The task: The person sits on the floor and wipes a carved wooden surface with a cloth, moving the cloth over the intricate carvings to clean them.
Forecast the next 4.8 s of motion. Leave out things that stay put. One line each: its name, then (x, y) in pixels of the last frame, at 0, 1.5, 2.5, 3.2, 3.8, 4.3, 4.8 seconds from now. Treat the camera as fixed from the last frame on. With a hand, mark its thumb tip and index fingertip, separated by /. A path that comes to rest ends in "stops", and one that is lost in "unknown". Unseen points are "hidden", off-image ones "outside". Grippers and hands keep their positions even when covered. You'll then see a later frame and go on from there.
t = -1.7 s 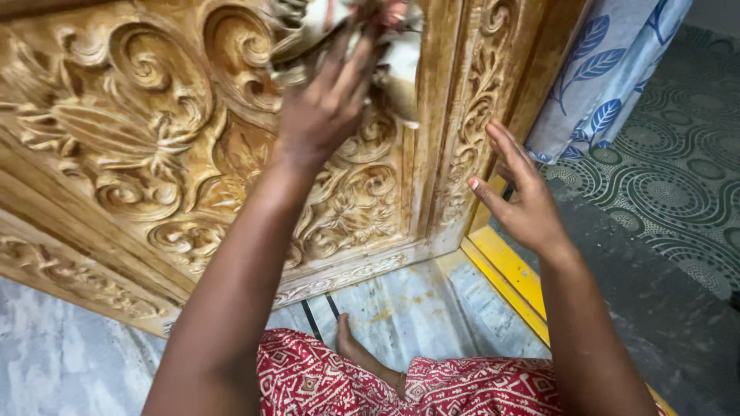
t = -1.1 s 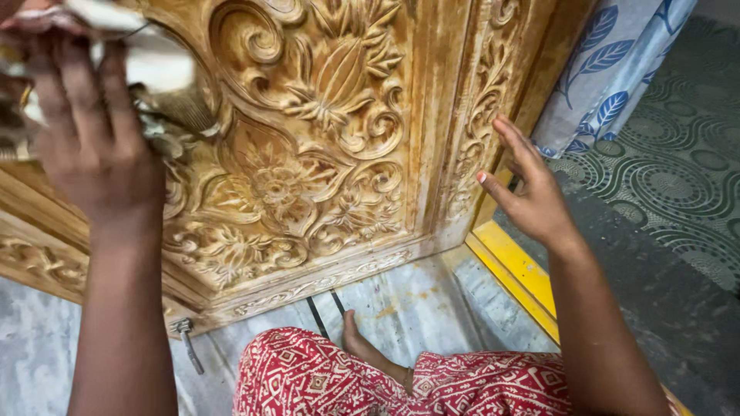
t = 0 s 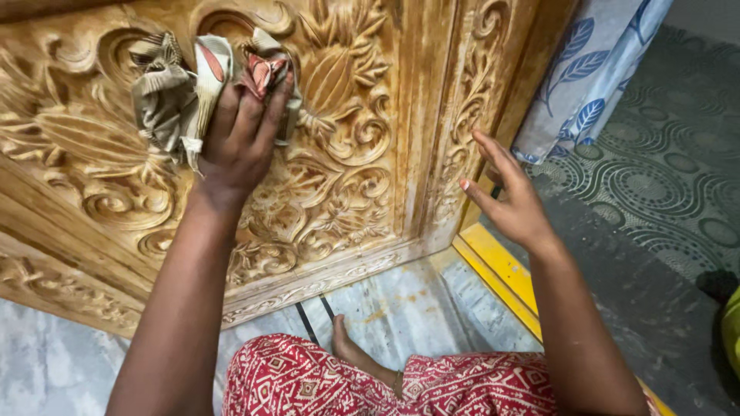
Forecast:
cream patterned cloth: (214, 92) (359, 79) (217, 68) (406, 87) (358, 64) (134, 64) (207, 104)
left hand: (270, 109)/(284, 77) (379, 105)/(411, 65) (229, 95)/(245, 42) (427, 96)/(469, 68) (319, 65)/(338, 41) (120, 71)/(132, 20) (260, 131)/(266, 82)
right hand: (462, 188)/(477, 135) (494, 181)/(513, 133) (481, 181)/(499, 132) (488, 180)/(507, 132) (486, 186)/(502, 136) (482, 186)/(497, 138) (472, 192)/(483, 144)

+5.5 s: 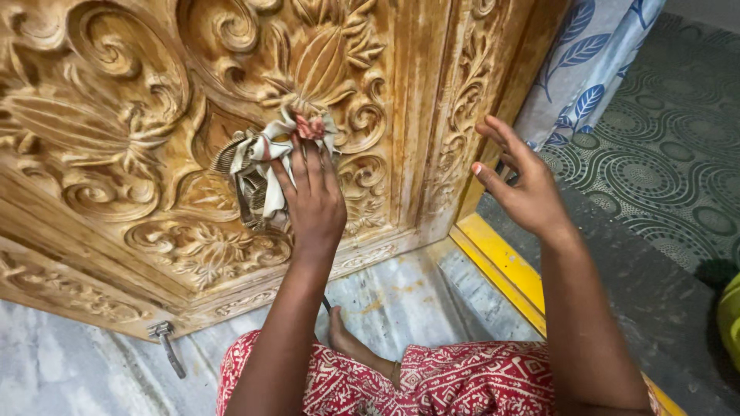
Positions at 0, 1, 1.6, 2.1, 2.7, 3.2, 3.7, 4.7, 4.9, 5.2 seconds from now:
cream patterned cloth: (277, 164) (331, 111) (339, 98) (316, 115) (340, 123) hidden hidden (310, 151) (316, 156) (322, 147)
left hand: (327, 177)/(320, 149) (374, 140)/(383, 108) (376, 134)/(397, 103) (363, 131)/(369, 100) (369, 149)/(398, 123) unknown
right hand: (475, 170)/(490, 117) (489, 163)/(509, 110) (481, 165)/(498, 112) (485, 164)/(505, 110) (476, 172)/(493, 119) (473, 172)/(487, 118) (460, 177)/(471, 124) (469, 168)/(484, 115) (473, 170)/(488, 116) (476, 168)/(492, 115)

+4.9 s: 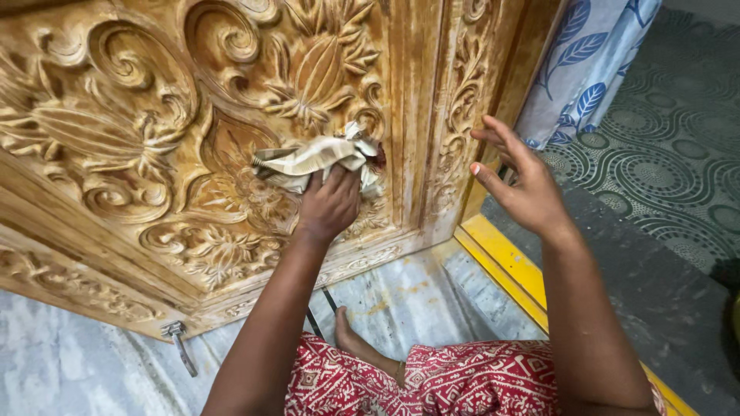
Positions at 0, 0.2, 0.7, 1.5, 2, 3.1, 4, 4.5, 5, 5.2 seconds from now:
cream patterned cloth: (321, 159) (327, 151) (297, 161) (289, 186) (283, 185) (301, 185) (321, 158) (210, 66) (358, 79) (369, 123)
left hand: (357, 187)/(357, 161) (365, 189)/(368, 160) (337, 157)/(337, 136) (332, 190)/(324, 140) (325, 185)/(328, 138) (339, 188)/(351, 142) (366, 155)/(381, 116) (309, 30)/outside (390, 98)/(404, 54) (399, 149)/(411, 112)
right hand: (473, 170)/(487, 117) (476, 169)/(491, 116) (485, 160)/(502, 105) (476, 168)/(491, 113) (478, 170)/(493, 117) (475, 171)/(489, 118) (474, 170)/(487, 117) (469, 171)/(481, 118) (464, 180)/(475, 126) (464, 180)/(475, 127)

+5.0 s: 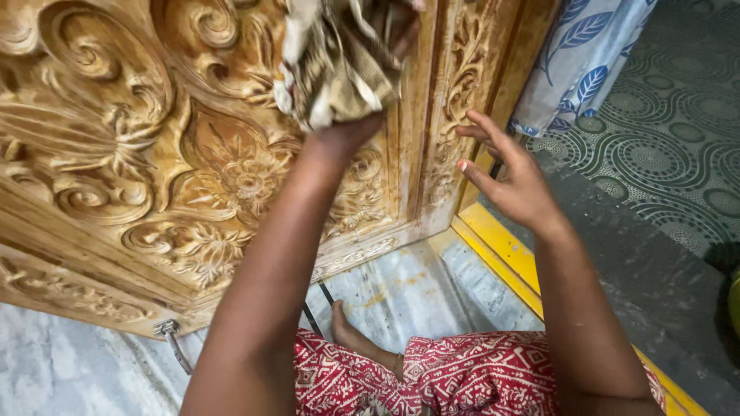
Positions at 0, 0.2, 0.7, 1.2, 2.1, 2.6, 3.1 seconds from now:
cream patterned cloth: (345, 60) (358, 108) (352, 157) (268, 69) (183, 122) (280, 216) (327, 228)
left hand: (379, 80)/(393, 31) (391, 135)/(402, 95) (368, 195)/(358, 155) (354, 71)/(364, 2) (263, 111)/(231, 82) (305, 204)/(269, 180) (360, 237)/(322, 205)
right hand: (459, 167)/(470, 109) (459, 168)/(470, 110) (458, 167)/(468, 110) (460, 166)/(472, 109) (457, 170)/(467, 114) (434, 179)/(439, 125) (343, 243)/(347, 199)

